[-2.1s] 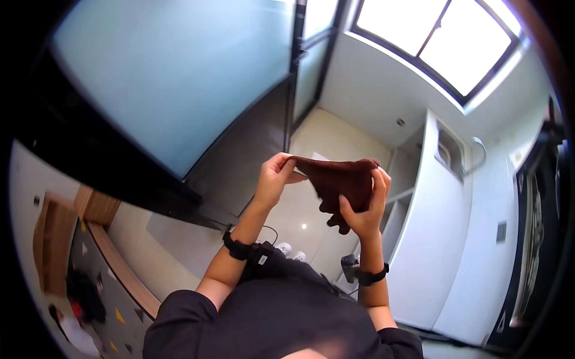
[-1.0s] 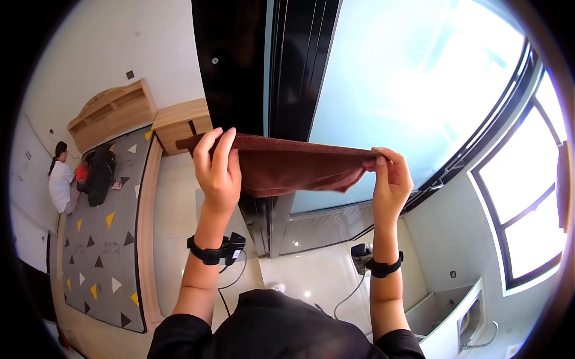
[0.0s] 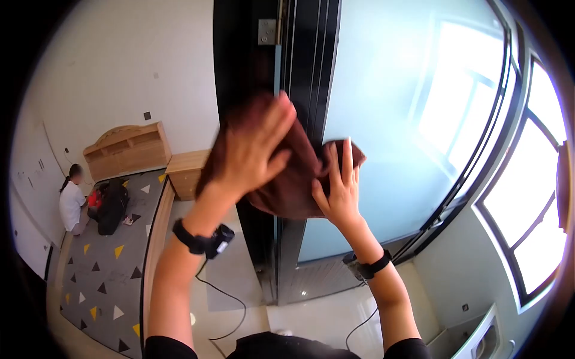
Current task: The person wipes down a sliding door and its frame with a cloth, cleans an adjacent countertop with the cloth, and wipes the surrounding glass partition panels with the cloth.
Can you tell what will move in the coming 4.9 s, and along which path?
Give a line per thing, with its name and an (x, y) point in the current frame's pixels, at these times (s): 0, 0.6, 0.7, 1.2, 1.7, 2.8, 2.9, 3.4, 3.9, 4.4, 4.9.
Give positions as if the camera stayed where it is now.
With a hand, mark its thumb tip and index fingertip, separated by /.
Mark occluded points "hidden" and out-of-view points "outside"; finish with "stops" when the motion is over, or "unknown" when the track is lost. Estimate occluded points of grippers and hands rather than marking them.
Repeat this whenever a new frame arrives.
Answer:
brown cloth: (289, 175) (268, 181) (270, 169) (282, 36) (271, 83) outside outside outside (290, 45) (252, 120) (258, 163)
left hand: (278, 122)/(285, 81) (264, 171)/(265, 133) (268, 151)/(268, 109) (268, 16)/outside (260, 46)/outside outside outside outside (261, 19)/outside (247, 100)/(250, 61) (254, 146)/(251, 116)
right hand: (311, 169)/(332, 134) (286, 184)/(272, 154) (290, 165)/(274, 132) (302, 23)/outside (296, 49)/(289, 0) unknown

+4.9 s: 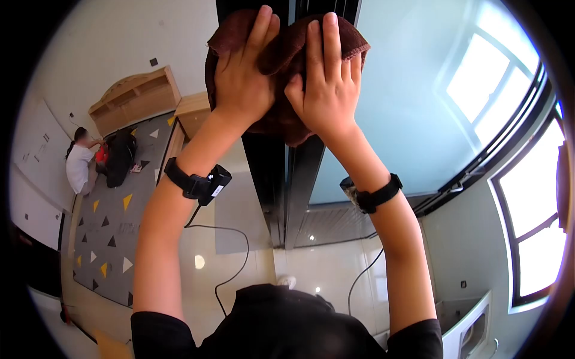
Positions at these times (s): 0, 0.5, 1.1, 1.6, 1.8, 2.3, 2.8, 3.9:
brown cloth: (283, 72) (252, 95) (245, 141) (246, 162) (248, 174) (243, 148) (305, 144) (287, 185)
left hand: (279, 53)/(275, 17) (248, 89)/(245, 66) (246, 140)/(243, 123) (242, 171)/(243, 157) (241, 179)/(246, 167) (239, 160)/(222, 139) (295, 147)/(289, 127) (283, 183)/(267, 174)
right hand: (296, 67)/(308, 24) (261, 98)/(264, 68) (251, 144)/(250, 126) (249, 169)/(246, 155) (253, 178)/(246, 166) (254, 149)/(258, 127) (324, 134)/(346, 121) (301, 193)/(294, 178)

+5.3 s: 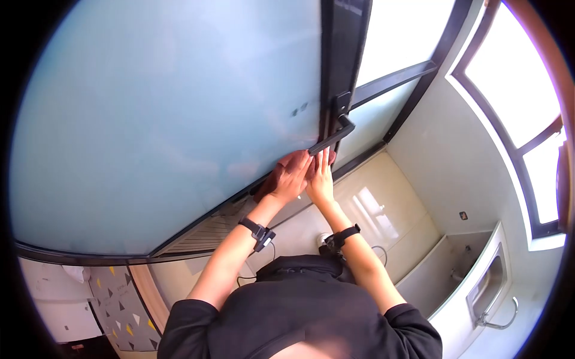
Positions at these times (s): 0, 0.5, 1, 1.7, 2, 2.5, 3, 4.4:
brown cloth: (295, 167) (311, 166) (289, 152) (213, 180) (242, 183) (286, 164) (267, 180) (345, 169)
left hand: (306, 174)/(310, 152) (310, 174)/(319, 155) (282, 140)/(290, 118) (189, 169)/(177, 145) (210, 156)/(192, 136) (276, 167)/(278, 141) (252, 182)/(254, 170) (318, 169)/(329, 140)
right hand: (308, 169)/(319, 148) (316, 159)/(331, 139) (304, 164)/(316, 142) (247, 185)/(235, 170) (293, 186)/(289, 175) (291, 152)/(313, 145) (263, 173)/(275, 172) (372, 174)/(378, 156)

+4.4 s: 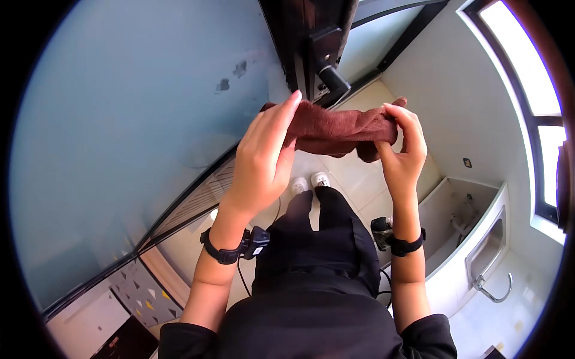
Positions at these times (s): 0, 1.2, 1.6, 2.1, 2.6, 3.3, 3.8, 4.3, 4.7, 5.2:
brown cloth: (332, 130) (372, 130) (374, 151) (437, 272) (404, 289) (446, 346) (400, 353) hidden outside hidden
black-framed frosted glass door: (144, 117) (128, 175) (108, 174) (110, 272) (155, 305) outside outside outside outside outside
left hand: (290, 134)/(300, 92) (344, 127)/(313, 135) (358, 148)/(339, 162) (402, 299)/outside (360, 322)/outside outside (418, 342)/outside unknown
right hand: (372, 132)/(382, 108) (375, 94)/(360, 28) (384, 123)/(348, 70) (520, 211)/(442, 61) (412, 281)/(360, 239) (468, 328)/outside (417, 358)/outside unknown

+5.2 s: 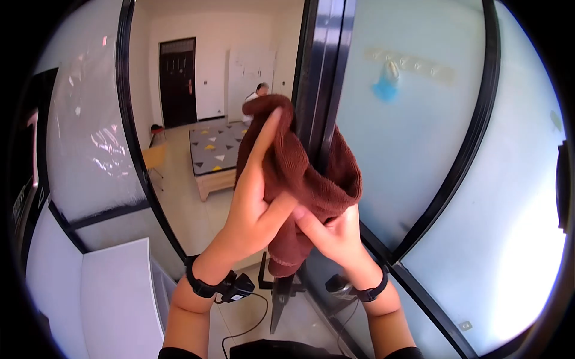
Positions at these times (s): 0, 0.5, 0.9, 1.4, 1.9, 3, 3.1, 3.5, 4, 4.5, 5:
brown cloth: (301, 184) (295, 111) (242, 204) (256, 38) (240, 195) (271, 265) (271, 266) (272, 261) (266, 261) (264, 264) (263, 265)
black-framed frosted glass door: (314, 153) (296, 137) (257, 124) (260, 184) (260, 120) (274, 186) (276, 188) (278, 186) (271, 184) (272, 192) (273, 199)
left hand: (288, 180)/(273, 112) (299, 103)/(271, 29) (250, 194)/(218, 132) outside (249, 196)/(224, 138) (275, 264)/(257, 224) (273, 264)/(257, 228) (272, 258)/(267, 228) (267, 254)/(262, 227) (267, 257)/(250, 227) (267, 255)/(237, 224)
right hand: (291, 209)/(313, 149) (283, 144)/(318, 67) (229, 221)/(251, 149) (246, 34)/outside (223, 217)/(248, 140) (258, 274)/(277, 229) (260, 272)/(279, 228) (267, 270)/(279, 234) (265, 275)/(276, 239) (267, 273)/(276, 241) (267, 278)/(276, 236)

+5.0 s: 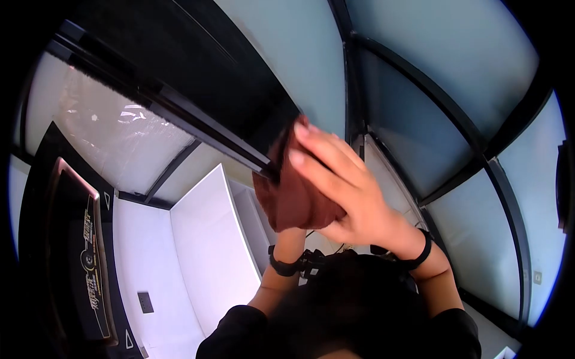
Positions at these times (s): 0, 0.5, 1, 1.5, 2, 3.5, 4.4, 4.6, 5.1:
brown cloth: (292, 190) (295, 177) (301, 186) (298, 183) (297, 200) (326, 149) (261, 136) (259, 135) (239, 112)
black-framed frosted glass door: (283, 81) (275, 85) (281, 97) (288, 96) (280, 93) (259, 58) (235, 52) (235, 52) (223, 44)
left hand: (300, 171)/(248, 135) (301, 174)/(236, 156) (304, 188)/(257, 168) (299, 189)/(260, 169) (293, 195)/(268, 176) (304, 146)/(297, 141) (247, 134)/(245, 124) (241, 130)/(240, 119) (228, 118)/(222, 110)
right hand: (305, 206)/(288, 146) (301, 206)/(301, 160) (300, 209)/(301, 184) (307, 189)/(303, 180) (308, 208)/(298, 184) (334, 128)/(333, 129) (282, 136)/(285, 131) (283, 137)/(283, 134) (263, 92)/(258, 86)

